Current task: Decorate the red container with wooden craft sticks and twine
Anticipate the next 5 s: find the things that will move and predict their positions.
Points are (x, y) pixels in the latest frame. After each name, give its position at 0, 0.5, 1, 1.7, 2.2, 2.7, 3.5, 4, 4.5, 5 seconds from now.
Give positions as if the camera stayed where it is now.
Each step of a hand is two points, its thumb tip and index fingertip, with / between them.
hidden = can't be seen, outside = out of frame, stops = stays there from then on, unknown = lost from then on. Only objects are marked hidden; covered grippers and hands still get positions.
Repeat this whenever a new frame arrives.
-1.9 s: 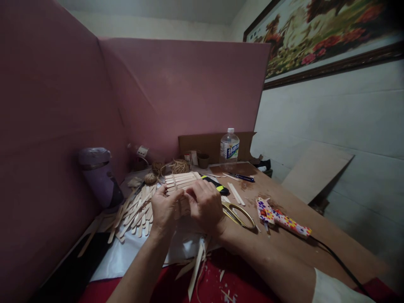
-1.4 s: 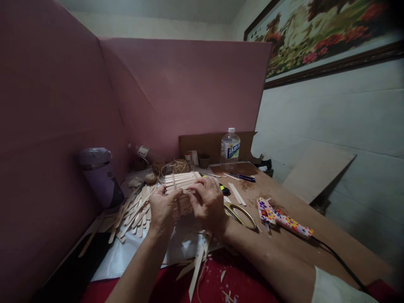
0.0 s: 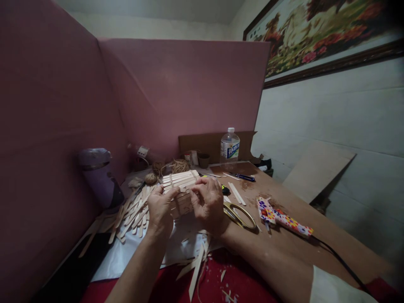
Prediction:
left hand: (181, 187)/(175, 183) (180, 186)/(174, 185) (185, 187)/(178, 184) (187, 188)/(180, 185) (188, 189)/(181, 183) (187, 190)/(182, 183) (182, 189)/(176, 185) (172, 188)/(170, 185) (179, 189)/(174, 183) (185, 194)/(180, 185)

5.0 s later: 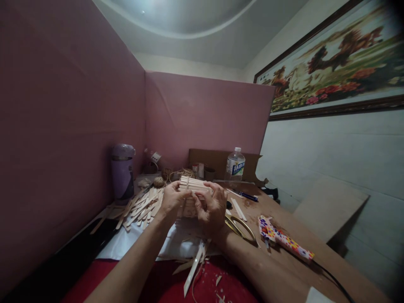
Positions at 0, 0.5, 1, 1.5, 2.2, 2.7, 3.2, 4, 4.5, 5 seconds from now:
left hand: (193, 191)/(190, 185) (194, 191)/(190, 185) (195, 191)/(190, 185) (193, 192)/(189, 185) (195, 192)/(191, 185) (196, 191)/(192, 185) (195, 191)/(190, 186) (194, 191)/(189, 186) (188, 188)/(184, 183) (183, 185)/(179, 183)
right hand: (197, 196)/(196, 193) (197, 197)/(196, 194) (198, 197)/(196, 193) (201, 195)/(199, 191) (201, 193)/(199, 192) (202, 191)/(199, 190) (201, 194)/(199, 192) (205, 197)/(200, 193) (203, 198)/(198, 193) (207, 193)/(203, 189)

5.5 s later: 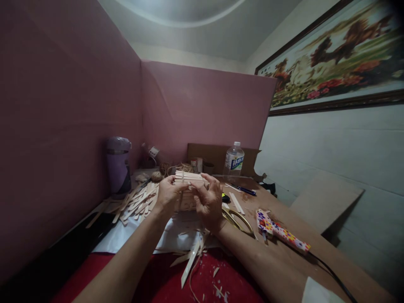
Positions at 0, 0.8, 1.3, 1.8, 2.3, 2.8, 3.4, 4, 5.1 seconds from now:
right hand: (196, 191)/(191, 183) (195, 189)/(192, 185) (194, 188)/(192, 186) (200, 187)/(197, 185) (194, 190)/(195, 190) (195, 190)/(195, 190) (196, 191)/(192, 189) (196, 184)/(192, 182) (231, 195)/(233, 192)

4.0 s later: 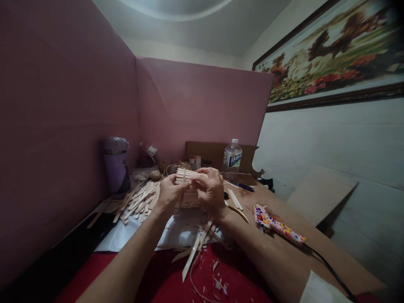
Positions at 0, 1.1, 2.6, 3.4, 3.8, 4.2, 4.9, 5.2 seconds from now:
floral hot glue gun: (273, 224) (273, 224) (273, 224) (269, 215) (276, 184) (214, 167) (203, 168) (203, 167)
right hand: (195, 182)/(191, 180) (230, 191)/(231, 189) (207, 175)/(206, 176) (271, 222)/(264, 217) (281, 189)/(283, 202) (210, 185)/(227, 194) (201, 184)/(213, 190) (201, 184)/(213, 190)

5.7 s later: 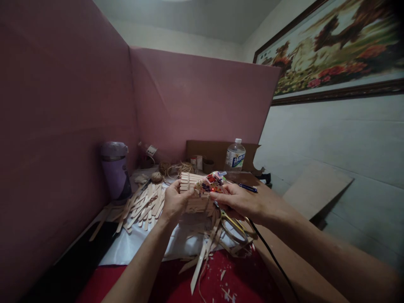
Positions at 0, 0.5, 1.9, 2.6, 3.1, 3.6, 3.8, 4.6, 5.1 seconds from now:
floral hot glue gun: (213, 183) (213, 182) (216, 182) (216, 184) (220, 181) (270, 193) (275, 220) (277, 223) (277, 223)
right hand: (208, 195)/(218, 201) (207, 195)/(219, 201) (211, 193)/(219, 197) (209, 195)/(214, 201) (214, 190)/(220, 200) (266, 200)/(261, 199) (279, 224)/(269, 210) (248, 185)/(247, 186) (232, 195)/(231, 192)

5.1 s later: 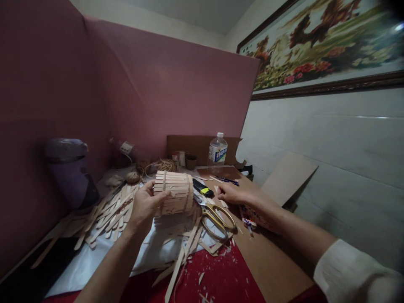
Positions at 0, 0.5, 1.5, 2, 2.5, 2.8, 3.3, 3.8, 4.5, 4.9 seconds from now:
small wooden stick piece: (216, 195) (207, 186) (174, 187) (173, 186) (173, 186) (173, 186) hidden hidden hidden hidden
right hand: (214, 192)/(212, 188) (209, 188)/(206, 186) (181, 186)/(173, 186) (180, 186)/(172, 185) (180, 185)/(172, 186) (179, 184)/(172, 186) (184, 184)/(173, 184) (181, 195)/(172, 192) (178, 195)/(173, 192) (181, 197)/(173, 191)

